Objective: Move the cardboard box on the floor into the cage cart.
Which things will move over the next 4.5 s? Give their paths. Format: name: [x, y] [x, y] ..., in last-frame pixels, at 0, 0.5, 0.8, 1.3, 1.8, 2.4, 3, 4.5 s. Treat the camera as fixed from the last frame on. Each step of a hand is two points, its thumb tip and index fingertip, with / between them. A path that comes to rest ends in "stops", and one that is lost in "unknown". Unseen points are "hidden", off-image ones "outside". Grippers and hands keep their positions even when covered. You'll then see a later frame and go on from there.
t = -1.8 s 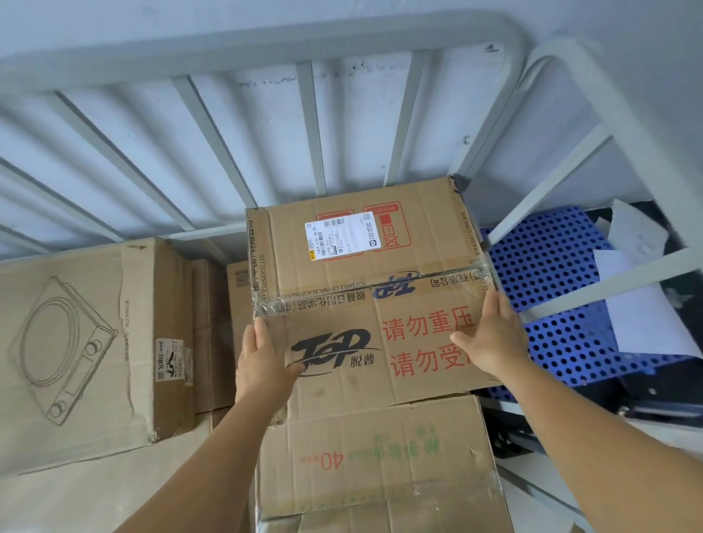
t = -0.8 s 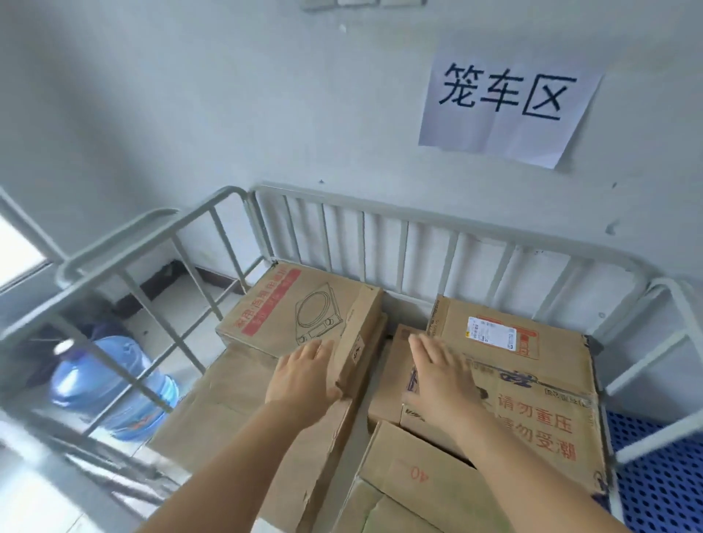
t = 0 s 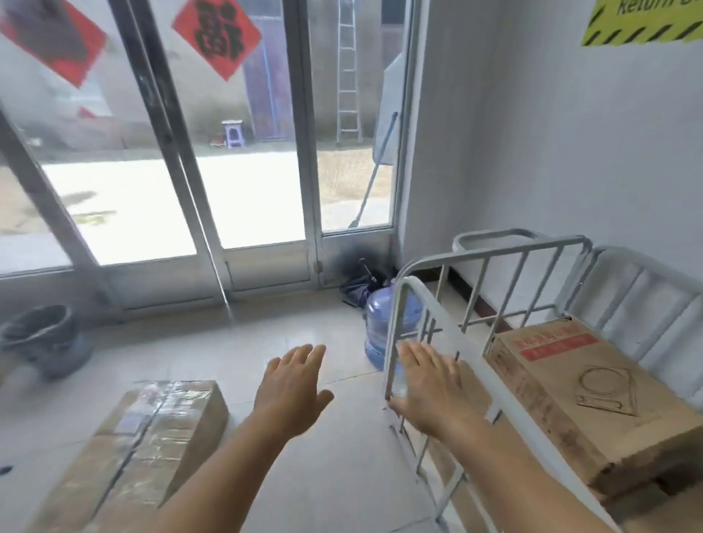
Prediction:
large creased cardboard box with clear tape: [137, 451] [137, 451] [137, 451] [137, 451] [137, 451] [135, 443] [138, 445] [126, 310]
left hand: [335, 381]/[325, 334] [150, 462]/[122, 422] [106, 494]/[66, 470] [57, 486]/[11, 490] [39, 491]/outside [101, 516]/outside [101, 520]/outside outside
right hand: [385, 389]/[399, 332] [230, 418]/[227, 366] [203, 417]/[192, 373] [160, 386]/[151, 355] [146, 377]/[141, 355] [175, 404]/[176, 382] [174, 408]/[177, 385] [212, 282]/[239, 248]

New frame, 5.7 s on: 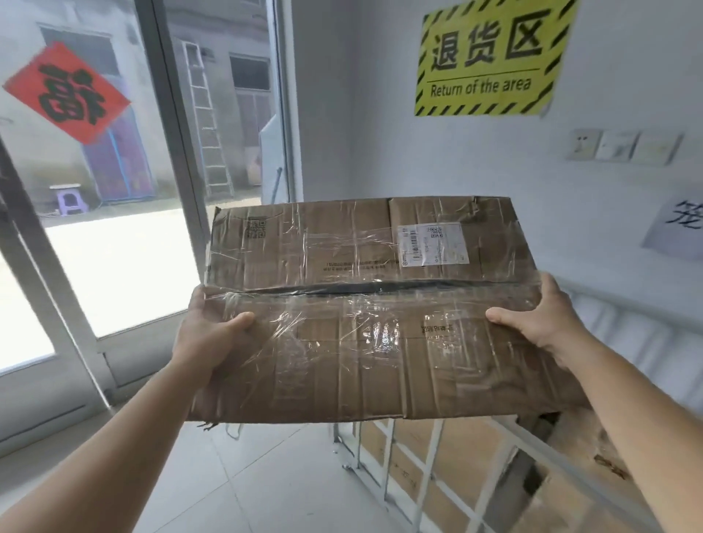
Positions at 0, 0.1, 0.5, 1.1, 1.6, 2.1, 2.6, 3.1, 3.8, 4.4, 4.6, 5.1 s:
large creased cardboard box with clear tape: [373, 306] [416, 299] [575, 299] [686, 367] [681, 457] [679, 527] outside outside outside stops
left hand: [256, 311]/[220, 292] [303, 301]/[275, 285] [459, 279]/[438, 260] [567, 318]/[539, 295] [571, 389]/[549, 369] [567, 454]/[545, 428] [573, 484]/[550, 450] [583, 485]/[553, 438] [689, 489]/outside outside outside outside
right hand: [481, 312]/[523, 281] [527, 316]/[573, 285] [700, 339]/outside outside outside outside outside outside outside outside unknown

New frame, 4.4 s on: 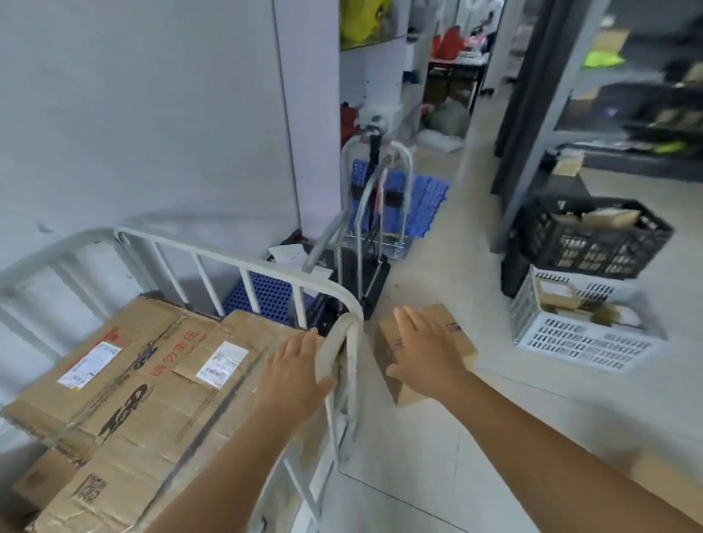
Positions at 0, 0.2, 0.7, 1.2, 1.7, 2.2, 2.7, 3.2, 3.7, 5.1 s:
cardboard box with pink THINKBIG tape: [428, 352] [428, 352] [428, 352] [428, 352] [428, 352] [428, 352] [426, 342] [429, 346] [446, 319] [561, 199]
left hand: [335, 367]/[313, 318] [403, 387]/[382, 335] [527, 485]/[499, 420] [487, 384]/[467, 353] [436, 330]/[417, 307] [424, 328]/[402, 313] [416, 355]/[393, 345] [414, 358]/[395, 345] [427, 335]/[410, 318] [493, 280]/[445, 212]
right hand: [386, 360]/[397, 302] [455, 399]/[474, 340] [616, 518]/[642, 451] [573, 404]/[594, 362] [514, 328]/[526, 299] [477, 316]/[482, 298] [452, 345]/[460, 324] [453, 351]/[461, 332] [475, 321]/[490, 308] [624, 222]/[673, 142]

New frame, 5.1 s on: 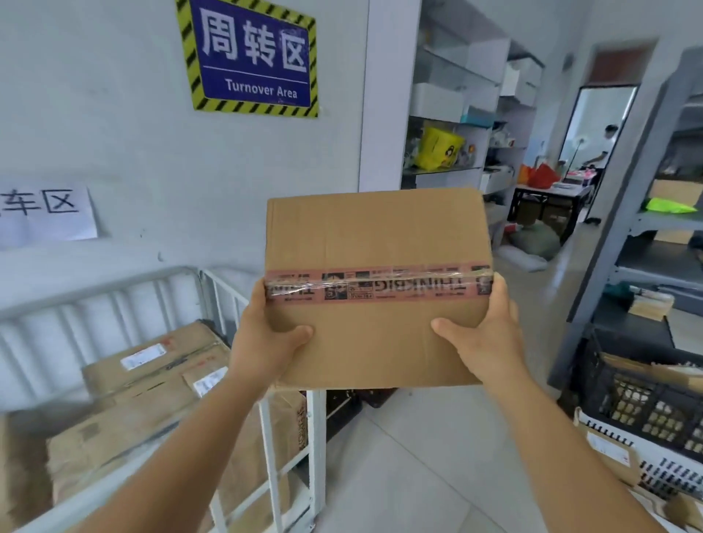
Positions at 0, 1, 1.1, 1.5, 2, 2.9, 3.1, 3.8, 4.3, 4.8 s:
cardboard box with pink THINKBIG tape: [379, 288] outside outside outside outside outside outside outside outside hidden
left hand: [308, 326]/[280, 274] outside outside outside outside outside outside outside outside outside
right hand: [433, 317]/[493, 269] outside outside outside outside outside outside outside outside unknown

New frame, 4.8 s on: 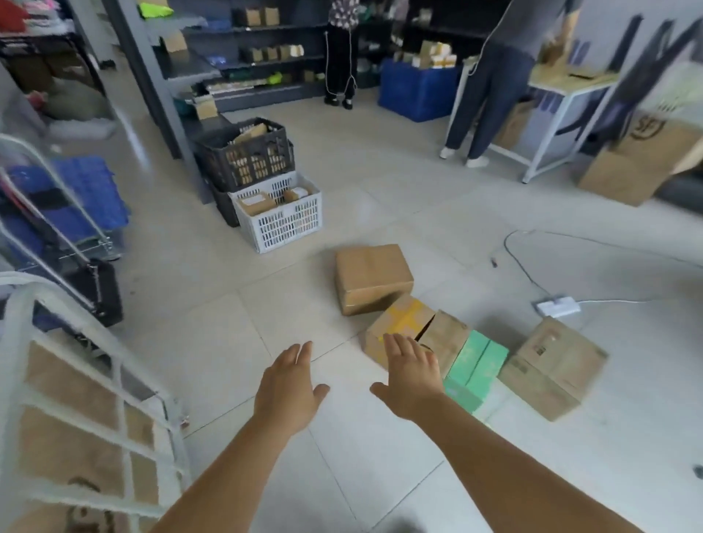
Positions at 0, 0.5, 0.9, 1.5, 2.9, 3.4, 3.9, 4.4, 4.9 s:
plain brown cardboard box: [372, 277] [372, 277] [372, 277] [372, 277] [372, 271] [344, 232] [291, 159] [195, 88] [40, 62]
left hand: [328, 374]/[307, 331] [374, 302]/[363, 274] [367, 252]/[354, 235] [338, 216]/[330, 207] [349, 275]/[333, 269] [322, 237]/[309, 229] [262, 169]/[236, 162] [161, 106]/[107, 91] outside
right hand: [370, 378]/[385, 326] [420, 312]/[438, 281] [415, 256]/[430, 233] [384, 220]/[397, 208] [390, 271]/[406, 266] [366, 233]/[382, 227] [317, 157]/[334, 148] [230, 89]/[242, 72] [96, 60]/[90, 44]

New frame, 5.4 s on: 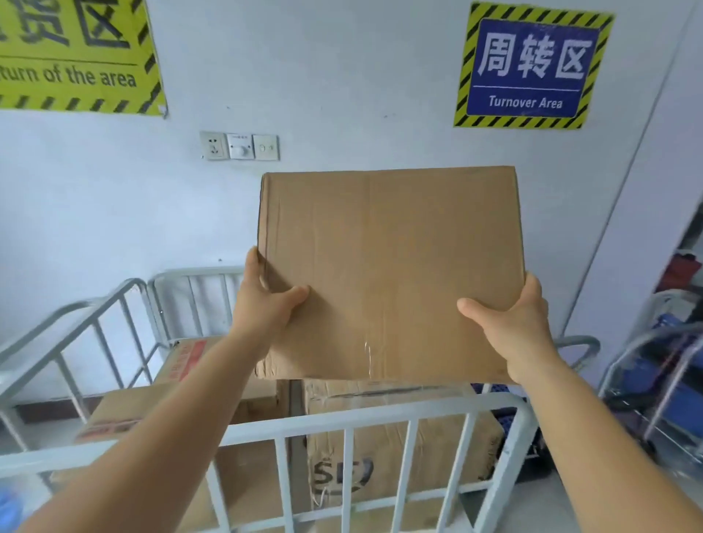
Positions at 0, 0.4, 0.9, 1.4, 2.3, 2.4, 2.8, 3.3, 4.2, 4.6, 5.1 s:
plain brown cardboard box: [390, 275] [334, 294] [389, 331] [407, 347] [389, 339] [389, 339] [389, 339] hidden hidden hidden hidden
left hand: [304, 284]/[257, 243] [275, 303]/[241, 280] [352, 328]/[322, 321] [370, 347]/[344, 338] [390, 356]/[383, 333] [398, 362]/[397, 335] [466, 468]/[481, 425] outside unknown
right hand: [460, 298]/[510, 275] [394, 299]/[440, 275] [430, 322]/[462, 310] [442, 340]/[468, 332] [428, 351]/[456, 333] [432, 360]/[465, 340] [513, 503]/[578, 492] unknown

